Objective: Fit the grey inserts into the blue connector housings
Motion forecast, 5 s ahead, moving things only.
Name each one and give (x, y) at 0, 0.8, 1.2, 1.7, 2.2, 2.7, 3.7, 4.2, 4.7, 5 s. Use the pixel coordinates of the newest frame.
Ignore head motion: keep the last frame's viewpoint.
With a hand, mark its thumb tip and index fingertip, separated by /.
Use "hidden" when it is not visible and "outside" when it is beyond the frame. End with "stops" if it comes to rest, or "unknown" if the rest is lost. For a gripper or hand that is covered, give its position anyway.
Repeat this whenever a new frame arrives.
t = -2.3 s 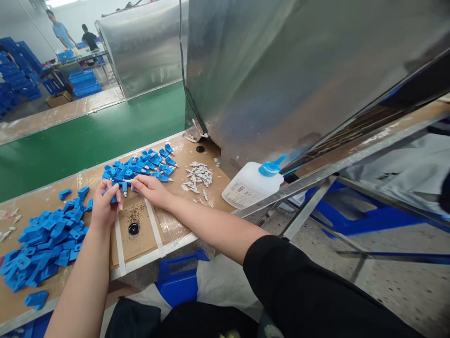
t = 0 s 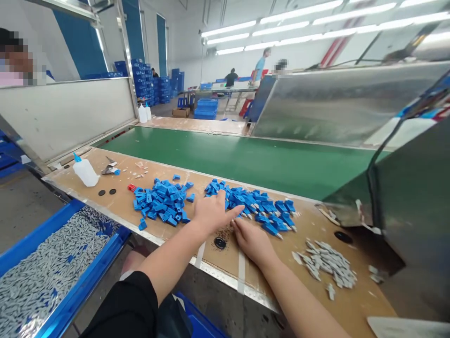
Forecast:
blue connector housing: hidden hidden hidden hidden (233, 199) (228, 207) (227, 203) (227, 202) stops
grey insert: hidden hidden hidden hidden (240, 216) (236, 216) (240, 214) (242, 213) (235, 212) (231, 215)
left hand: (240, 206)/(227, 200) (127, 170)/(121, 169) (141, 164)/(136, 164) (189, 178)/(185, 178) (242, 212)/(240, 200) (240, 211)/(232, 216) (231, 196)/(229, 200) (232, 206)/(231, 200) (227, 203)/(228, 199) (225, 204)/(228, 202)
right hand: (232, 223)/(233, 229) (229, 217)/(237, 230) (229, 217)/(237, 229) (239, 213)/(236, 219) (243, 220)/(242, 226) (240, 219)/(241, 226) (230, 243)/(236, 250) (249, 214)/(247, 224) (238, 214)/(236, 221) (233, 219)/(233, 223)

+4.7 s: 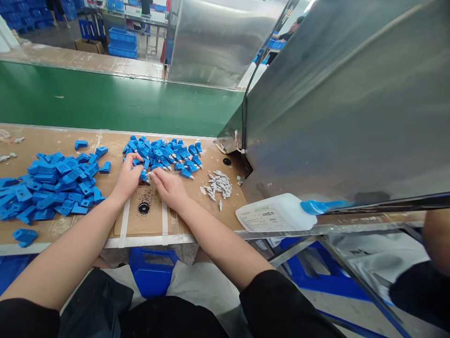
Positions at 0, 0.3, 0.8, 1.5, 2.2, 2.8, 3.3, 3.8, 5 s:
blue connector housing: (105, 168) (105, 168) (105, 168) (105, 168) (116, 159) (126, 150) (136, 160) (144, 166) (151, 179)
grey insert: hidden hidden hidden hidden hidden hidden (152, 193) (145, 207) (159, 178)
left hand: (141, 167)/(142, 162) (140, 169)/(143, 165) (143, 169)/(147, 167) (142, 166)/(145, 166) (117, 165)/(110, 160) (133, 155)/(131, 151) (144, 162)/(145, 154) (156, 168)/(150, 162) (157, 186)/(154, 180)
right hand: (152, 177)/(153, 183) (149, 183)/(152, 186) (150, 182)/(151, 184) (155, 182)/(150, 183) (183, 179)/(186, 181) (228, 207)/(219, 201) (154, 197)/(150, 195) (145, 208)/(144, 207) (160, 179)/(158, 178)

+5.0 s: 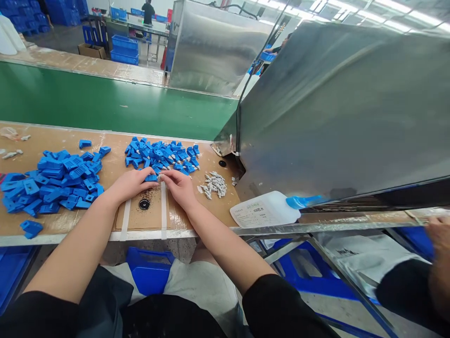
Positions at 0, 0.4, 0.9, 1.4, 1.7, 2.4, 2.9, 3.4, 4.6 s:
blue connector housing: (105, 150) (105, 150) (105, 150) (105, 150) hidden hidden hidden (149, 175) hidden
grey insert: hidden hidden hidden hidden hidden (145, 200) (150, 188) (154, 176) hidden
left hand: (157, 183)/(154, 178) (157, 186)/(156, 183) (157, 183)/(156, 179) (147, 150)/(144, 145) (111, 146)/(107, 148) (139, 161)/(141, 174) (142, 164)/(142, 178) (145, 166)/(142, 181) (161, 136)/(154, 131)
right hand: (161, 176)/(158, 176) (160, 182)/(158, 184) (158, 179)/(156, 180) (207, 194)/(204, 193) (208, 196)/(201, 194) (148, 201)/(145, 202) (148, 207)/(148, 209) (154, 175)/(158, 176) (204, 186)/(204, 188)

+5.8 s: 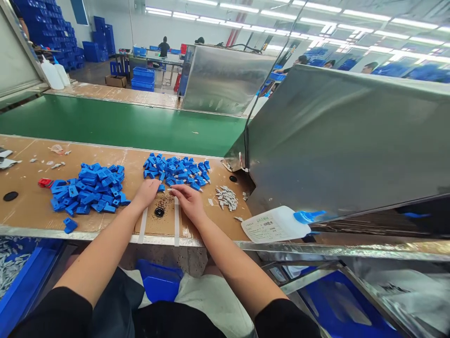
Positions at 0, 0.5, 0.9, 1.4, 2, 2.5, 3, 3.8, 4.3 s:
blue connector housing: hidden hidden hidden hidden hidden (140, 174) (149, 177) (160, 185) (162, 184)
grey insert: hidden hidden hidden hidden hidden (164, 204) (164, 197) (165, 187) (167, 187)
left hand: (159, 181)/(156, 190) (164, 183)/(158, 192) (164, 183)/(160, 194) (167, 173)/(161, 183) (148, 171)/(141, 167) (142, 169)/(142, 171) (150, 170)/(153, 181) (158, 178)/(157, 189) (162, 179)/(157, 189)
right hand: (174, 191)/(170, 188) (169, 192)/(167, 189) (172, 196)/(169, 196) (178, 192)/(179, 191) (224, 212)/(220, 214) (165, 210)/(163, 209) (165, 210)/(160, 214) (167, 187)/(166, 192) (167, 189)/(167, 194)

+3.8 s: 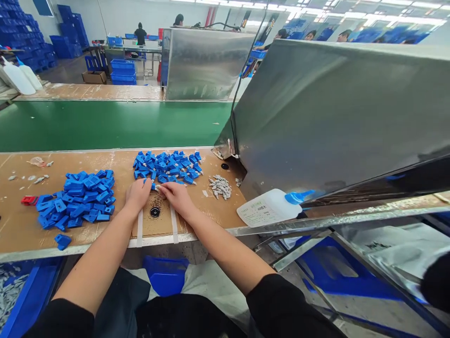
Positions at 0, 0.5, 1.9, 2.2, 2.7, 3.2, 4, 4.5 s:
blue connector housing: hidden hidden hidden hidden (149, 180) (151, 180) (151, 182) (158, 189)
grey insert: hidden hidden hidden hidden (158, 205) (163, 194) (161, 188) (159, 188)
left hand: (149, 179)/(150, 191) (153, 179)/(150, 190) (110, 170)/(108, 168) (114, 173)/(112, 169) (149, 179)/(148, 173) (151, 178)/(152, 174) (157, 181)/(156, 174) (158, 186)/(159, 179)
right hand: (159, 187)/(159, 192) (160, 188)/(161, 193) (206, 172)/(207, 171) (207, 171)/(206, 171) (161, 209)/(158, 210) (163, 190)/(168, 199) (161, 188)/(162, 197) (159, 193)/(160, 197)

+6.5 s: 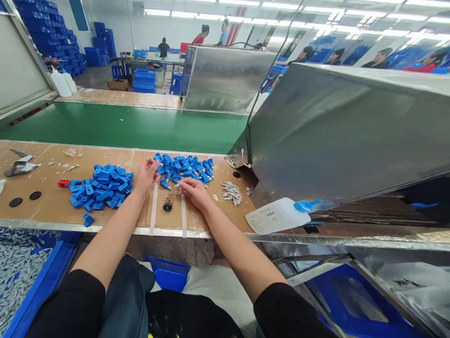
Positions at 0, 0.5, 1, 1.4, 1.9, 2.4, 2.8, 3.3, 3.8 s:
blue connector housing: (158, 168) (170, 186) (172, 188) (172, 189) hidden hidden hidden hidden hidden
blue connector housing: hidden hidden hidden hidden hidden hidden hidden (131, 193) (164, 182)
grey insert: hidden hidden hidden hidden hidden hidden (204, 196) (173, 201) (171, 201)
left hand: (158, 163)/(154, 167) (171, 177)/(164, 189) (173, 179)/(163, 190) (173, 180)/(165, 191) (173, 166)/(165, 173) (181, 155)/(172, 152) (137, 193)/(135, 191) (138, 197)/(137, 193) (171, 184)/(168, 181)
right hand: (180, 184)/(179, 186) (182, 182)/(180, 184) (176, 187)/(174, 189) (175, 189)/(176, 194) (198, 184)/(194, 180) (231, 194)/(225, 194) (207, 201)/(201, 198) (174, 202)/(170, 203) (172, 201)/(171, 202)

